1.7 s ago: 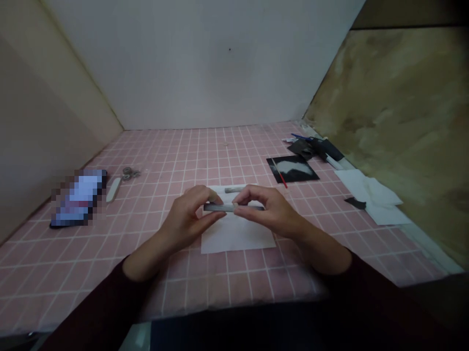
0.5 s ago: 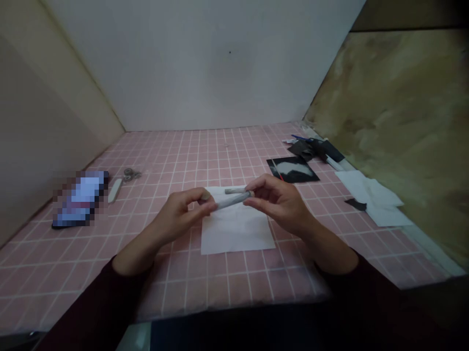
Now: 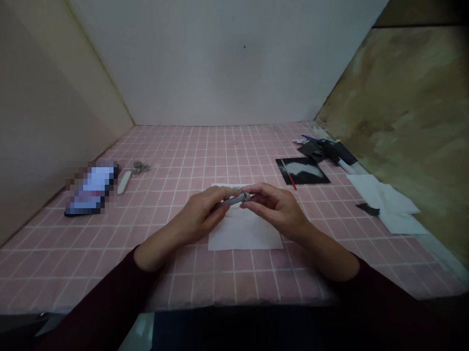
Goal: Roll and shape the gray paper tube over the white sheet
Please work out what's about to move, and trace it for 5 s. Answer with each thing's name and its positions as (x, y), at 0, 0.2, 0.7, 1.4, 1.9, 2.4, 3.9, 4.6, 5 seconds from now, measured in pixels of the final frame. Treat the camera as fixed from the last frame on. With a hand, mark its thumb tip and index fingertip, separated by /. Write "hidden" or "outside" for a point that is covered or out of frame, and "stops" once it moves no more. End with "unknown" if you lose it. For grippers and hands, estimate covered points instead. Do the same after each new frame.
left hand: (229, 206)/(239, 200) (233, 206)/(235, 207) (233, 205)/(232, 211) (235, 208)/(228, 212) (237, 206)/(226, 209) (234, 205)/(227, 211) (224, 203)/(219, 209) (229, 203)/(225, 208) (230, 204)/(226, 203)
right hand: (245, 207)/(240, 192) (243, 208)/(236, 197) (235, 211)/(239, 204) (234, 216)/(233, 207) (234, 216)/(235, 208) (235, 215)/(234, 207) (252, 199)/(251, 188) (252, 203)/(251, 196) (251, 206)/(251, 203)

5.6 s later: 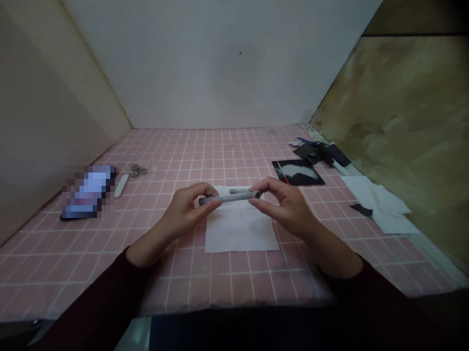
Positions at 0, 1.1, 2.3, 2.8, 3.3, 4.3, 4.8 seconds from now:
gray rolled paper tube: (229, 198) (237, 205) (233, 198) (230, 198) (232, 206) (232, 199) (230, 198)
left hand: (221, 199)/(216, 203) (229, 209)/(225, 207) (220, 199)/(211, 213) (220, 198)/(208, 213) (224, 205)/(217, 219) (223, 199)/(216, 210) (223, 200)/(217, 202)
right hand: (253, 200)/(253, 193) (243, 206)/(239, 204) (254, 198)/(256, 191) (254, 200)/(254, 193) (248, 209)/(249, 204) (250, 201)/(251, 198) (249, 196)/(253, 208)

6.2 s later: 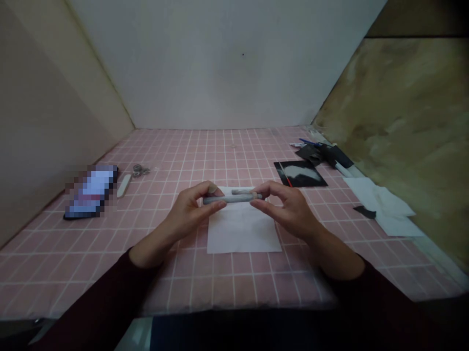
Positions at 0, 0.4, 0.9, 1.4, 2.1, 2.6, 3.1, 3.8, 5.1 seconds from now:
gray rolled paper tube: (233, 198) (236, 200) (233, 201) (236, 204) (238, 210) (235, 199) (237, 210) (236, 204) (233, 200)
left hand: (228, 204)/(224, 203) (227, 205)/(225, 202) (226, 200)/(215, 215) (229, 205)/(223, 208) (231, 211)/(226, 210) (223, 200)/(210, 219) (229, 210)/(224, 209) (229, 209)/(224, 208) (229, 208)/(227, 204)

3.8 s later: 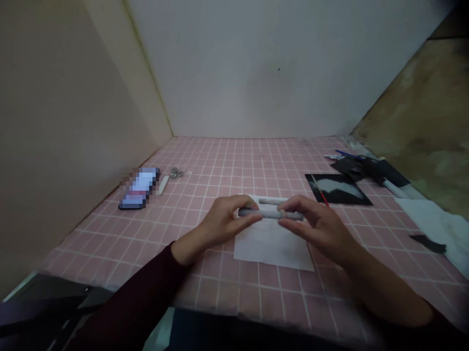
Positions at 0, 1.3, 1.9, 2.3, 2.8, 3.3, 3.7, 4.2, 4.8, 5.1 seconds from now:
left hand: (263, 217)/(258, 216) (263, 216)/(262, 212) (262, 211)/(249, 224) (260, 208)/(247, 221) (266, 221)/(262, 218) (259, 209)/(250, 217) (261, 212)/(245, 226) (261, 215)/(258, 210) (261, 210)/(253, 216) (260, 209)/(246, 223)
right hand: (280, 222)/(280, 213) (284, 215)/(286, 218) (286, 219)/(286, 209) (289, 215)/(290, 204) (280, 220)/(282, 223) (288, 214)/(290, 205) (282, 222)/(283, 213) (288, 208)/(289, 216) (285, 219)/(287, 209) (284, 220)/(286, 211)

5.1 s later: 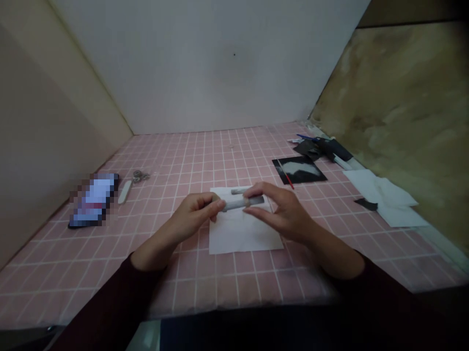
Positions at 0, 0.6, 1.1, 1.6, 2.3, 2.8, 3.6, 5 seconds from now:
gray rolled paper tube: (236, 204) (237, 206) (234, 201) (240, 203) (237, 207) (237, 192) (236, 192) (238, 195)
left hand: (225, 202)/(214, 218) (228, 207)/(224, 206) (227, 206)/(227, 204) (226, 205)/(222, 210) (226, 204)/(214, 220) (221, 194)/(217, 208) (222, 196)/(218, 203) (223, 203)/(230, 199)
right hand: (248, 208)/(249, 199) (246, 206)/(249, 203) (248, 201)/(250, 200) (248, 208)/(249, 199) (251, 204)/(253, 203) (262, 179)/(254, 181) (259, 182)/(252, 181) (254, 184)/(256, 193)

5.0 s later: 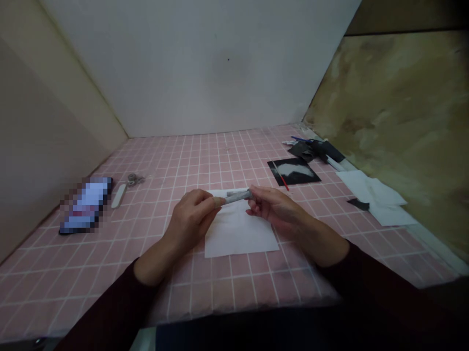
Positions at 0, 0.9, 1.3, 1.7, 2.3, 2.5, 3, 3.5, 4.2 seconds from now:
left hand: (218, 206)/(224, 202) (219, 204)/(215, 205) (214, 200)/(213, 200) (222, 206)/(218, 208) (214, 199)/(210, 202) (213, 198)/(210, 203) (220, 203)/(216, 206) (222, 210)/(220, 208) (216, 202)/(207, 219)
right hand: (248, 186)/(250, 195) (244, 203)/(240, 195) (246, 200)/(243, 190) (240, 209)/(243, 204) (248, 199)/(251, 194) (249, 198)/(247, 191) (244, 203)/(244, 196) (239, 207)/(241, 205) (242, 207)/(242, 199)

